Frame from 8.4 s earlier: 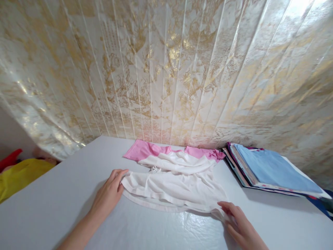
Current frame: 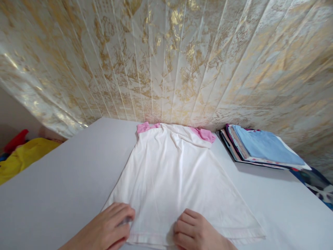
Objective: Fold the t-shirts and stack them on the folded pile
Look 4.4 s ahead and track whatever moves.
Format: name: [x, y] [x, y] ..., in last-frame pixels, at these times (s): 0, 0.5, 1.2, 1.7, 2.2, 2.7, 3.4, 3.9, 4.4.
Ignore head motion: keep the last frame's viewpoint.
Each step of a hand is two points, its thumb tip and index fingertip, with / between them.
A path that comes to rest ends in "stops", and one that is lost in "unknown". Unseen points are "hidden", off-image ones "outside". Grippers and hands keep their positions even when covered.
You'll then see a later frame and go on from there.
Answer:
white t-shirt with pink sleeves: [176, 181] [168, 179] [169, 156] [171, 153] [172, 153] [171, 155] [171, 159] [170, 161] [168, 159]
left hand: [121, 237]/[122, 244] [154, 165]/[156, 154] [152, 136]/[154, 134] [159, 180]/[161, 179] [155, 177]/[159, 180] [154, 184]/[157, 188] [153, 194]/[157, 198] [165, 193]/[165, 194] [166, 186]/[165, 190]
right hand: [178, 238]/[180, 246] [178, 168]/[178, 156] [183, 147]/[180, 144] [174, 176]/[171, 177] [175, 184]/[171, 183] [173, 192]/[171, 192] [180, 187]/[177, 186] [191, 159]/[186, 157] [185, 149]/[180, 149]

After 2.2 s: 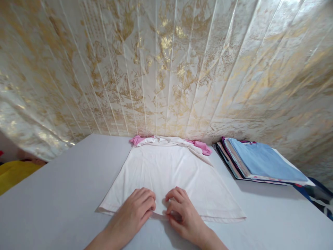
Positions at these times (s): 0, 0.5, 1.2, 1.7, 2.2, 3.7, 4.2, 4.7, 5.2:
white t-shirt with pink sleeves: [168, 176] [167, 179] [166, 184] [165, 185] [163, 183] [167, 191] [169, 193] [169, 194] [167, 195]
left hand: [148, 209]/[152, 213] [146, 219]/[150, 226] [144, 236]/[149, 243] [160, 230]/[160, 232] [161, 221]/[160, 228] [108, 242]/[115, 233] [89, 236]/[100, 231] [84, 240]/[90, 244] [90, 235]/[100, 231]
right hand: [172, 218]/[167, 218] [170, 229]/[167, 231] [177, 222]/[174, 222] [189, 181]/[183, 180] [182, 169]/[176, 169] [175, 236]/[166, 221] [124, 245]/[124, 239] [118, 249]/[119, 249] [134, 218]/[121, 213]

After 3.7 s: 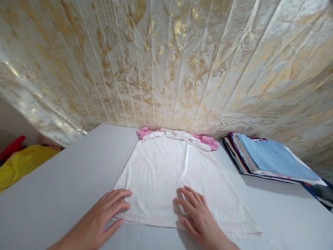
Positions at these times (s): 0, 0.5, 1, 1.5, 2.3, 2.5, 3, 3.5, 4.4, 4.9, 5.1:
left hand: [123, 217]/[128, 210] [106, 210]/[115, 207] [101, 213]/[107, 217] [107, 209]/[115, 207] [123, 239]/[131, 215] [123, 226]/[125, 219] [139, 209]/[142, 186] [127, 218]/[125, 223] [127, 224]/[129, 229] [150, 221]/[146, 227] [148, 222]/[144, 233]
right hand: [182, 218]/[173, 205] [135, 220]/[135, 216] [131, 223]/[132, 223] [145, 199]/[133, 194] [141, 182]/[136, 170] [136, 184]/[132, 171] [146, 183]/[143, 168] [137, 183]/[137, 167] [137, 177]/[141, 160] [145, 177]/[149, 160] [145, 177]/[149, 160]

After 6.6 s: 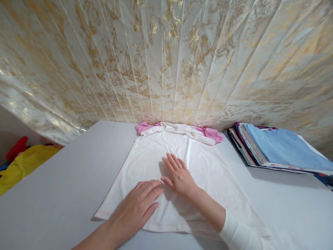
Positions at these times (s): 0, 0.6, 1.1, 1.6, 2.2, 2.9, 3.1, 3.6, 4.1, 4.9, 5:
white t-shirt with pink sleeves: [176, 178] [176, 169] [177, 170] [175, 171] [173, 175] [170, 175] [170, 174] [170, 175] [170, 176] stops
left hand: [156, 202]/[162, 194] [157, 181]/[164, 169] [193, 211]/[193, 210] [193, 224]/[193, 224] [214, 222]/[222, 220] [221, 246]/[222, 231] [223, 237]/[224, 233] [223, 241]/[221, 240] outside/[219, 248] [198, 249]/[203, 248] [198, 248]/[203, 247]
right hand: [162, 179]/[164, 159] [197, 185]/[190, 181] [206, 208]/[203, 212] [227, 226]/[220, 231] [256, 234]/[244, 229] [263, 241]/[254, 229] [266, 241]/[258, 234] outside/[265, 244] outside [194, 186]/[192, 168] [194, 185]/[192, 168]

